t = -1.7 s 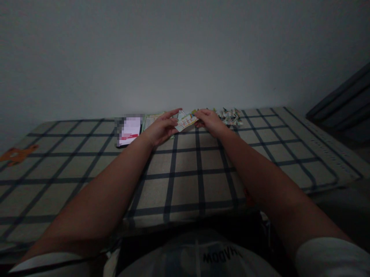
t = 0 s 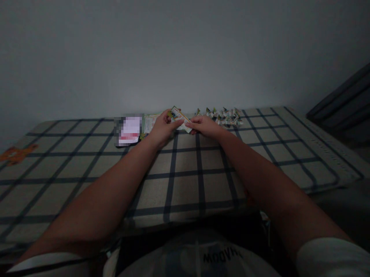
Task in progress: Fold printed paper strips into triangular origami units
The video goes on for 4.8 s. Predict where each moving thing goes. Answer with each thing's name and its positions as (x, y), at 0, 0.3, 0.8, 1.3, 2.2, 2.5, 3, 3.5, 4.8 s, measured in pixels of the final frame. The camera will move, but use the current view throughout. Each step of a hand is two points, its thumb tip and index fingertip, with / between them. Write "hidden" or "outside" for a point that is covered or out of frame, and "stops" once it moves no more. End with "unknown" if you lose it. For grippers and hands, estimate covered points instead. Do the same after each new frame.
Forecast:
folded printed paper strip: (181, 119) (181, 119) (180, 118) (182, 118) (188, 115) (189, 115) (186, 115) stops
left hand: (186, 122)/(180, 112) (186, 121)/(179, 112) (183, 120)/(176, 112) (178, 112)/(176, 114) (185, 120)/(185, 114) (187, 123)/(184, 115) (185, 123)/(185, 115) (185, 119)/(185, 114) (181, 118)/(181, 120)
right hand: (184, 125)/(187, 129) (184, 125)/(190, 128) (185, 124)/(190, 130) (188, 122)/(192, 126) (194, 114)/(193, 111) (194, 116)/(191, 113) (192, 118)/(190, 116) (190, 115)/(190, 113) (188, 115)/(189, 117)

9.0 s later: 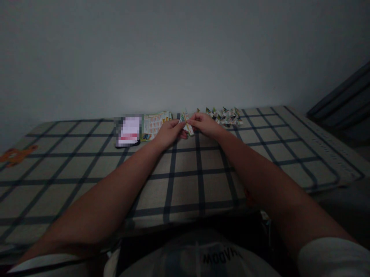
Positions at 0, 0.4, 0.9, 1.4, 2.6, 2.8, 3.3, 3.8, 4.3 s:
folded printed paper strip: (187, 125) (184, 121) (184, 125) (184, 124) (182, 123) (182, 122) (179, 119) (177, 117) (187, 127)
left hand: (188, 121)/(186, 130) (188, 121)/(185, 127) (186, 120)/(183, 130) (186, 120)/(181, 129) (185, 118)/(177, 130) (186, 119)/(178, 130) (183, 115)/(176, 125) (180, 113)/(176, 124) (190, 124)/(183, 133)
right hand: (185, 122)/(192, 125) (184, 118)/(189, 123) (183, 123)/(189, 126) (183, 121)/(187, 124) (182, 124)/(190, 129) (182, 124)/(190, 128) (182, 123)/(191, 131) (182, 126)/(187, 133) (184, 117)/(189, 126)

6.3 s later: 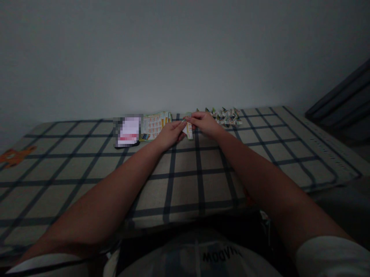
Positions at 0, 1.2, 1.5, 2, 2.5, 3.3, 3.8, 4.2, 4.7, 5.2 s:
folded printed paper strip: (188, 127) (187, 123) (187, 123) (187, 122) (185, 121) (184, 121) (185, 122) (186, 124) (186, 122) (185, 117)
left hand: (190, 122)/(186, 133) (190, 126)/(181, 134) (191, 126)/(185, 136) (193, 127)/(191, 132) (190, 128)/(189, 128) (186, 131)/(188, 127) (185, 122)/(188, 127) (187, 121)/(191, 127) (181, 116)/(181, 126) (180, 113)/(179, 125)
right hand: (183, 117)/(192, 126) (185, 118)/(191, 124) (185, 117)/(191, 122) (184, 117)/(190, 122) (184, 120)/(184, 122) (183, 121)/(182, 121) (184, 119)/(190, 124) (184, 117)/(190, 123) (184, 117)/(187, 121) (187, 111)/(189, 119)

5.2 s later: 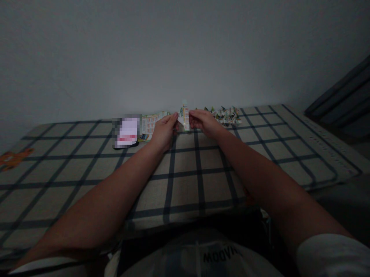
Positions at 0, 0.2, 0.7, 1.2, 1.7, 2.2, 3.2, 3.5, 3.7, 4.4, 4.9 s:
left hand: (179, 112)/(178, 125) (179, 111)/(178, 123) (181, 113)/(181, 121) (182, 116)/(183, 118) (183, 120)/(184, 114) (188, 121)/(185, 114) (185, 124)/(184, 112) (188, 129)/(184, 108) (191, 128)/(185, 107) (185, 116)/(183, 122) (184, 116)/(183, 121)
right hand: (186, 111)/(188, 119) (185, 115)/(186, 120) (183, 112)/(186, 120) (185, 116)/(187, 121) (186, 120)/(185, 118) (185, 121)/(185, 118) (187, 120)/(182, 113) (188, 124)/(184, 113) (190, 123)/(186, 116) (189, 125)/(182, 121) (191, 122)/(183, 116)

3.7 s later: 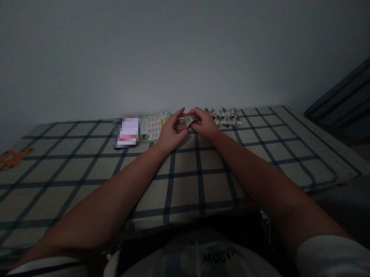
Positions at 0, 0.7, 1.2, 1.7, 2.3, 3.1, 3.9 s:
left hand: (191, 129)/(186, 108) (186, 117)/(184, 122) (185, 117)/(184, 121) (187, 118)/(184, 122) (185, 117)/(180, 123) (184, 115)/(182, 122) (186, 118)/(185, 121)
right hand: (190, 124)/(187, 117) (189, 126)/(182, 121) (191, 123)/(184, 117) (190, 122)/(185, 120) (189, 116)/(185, 117) stops

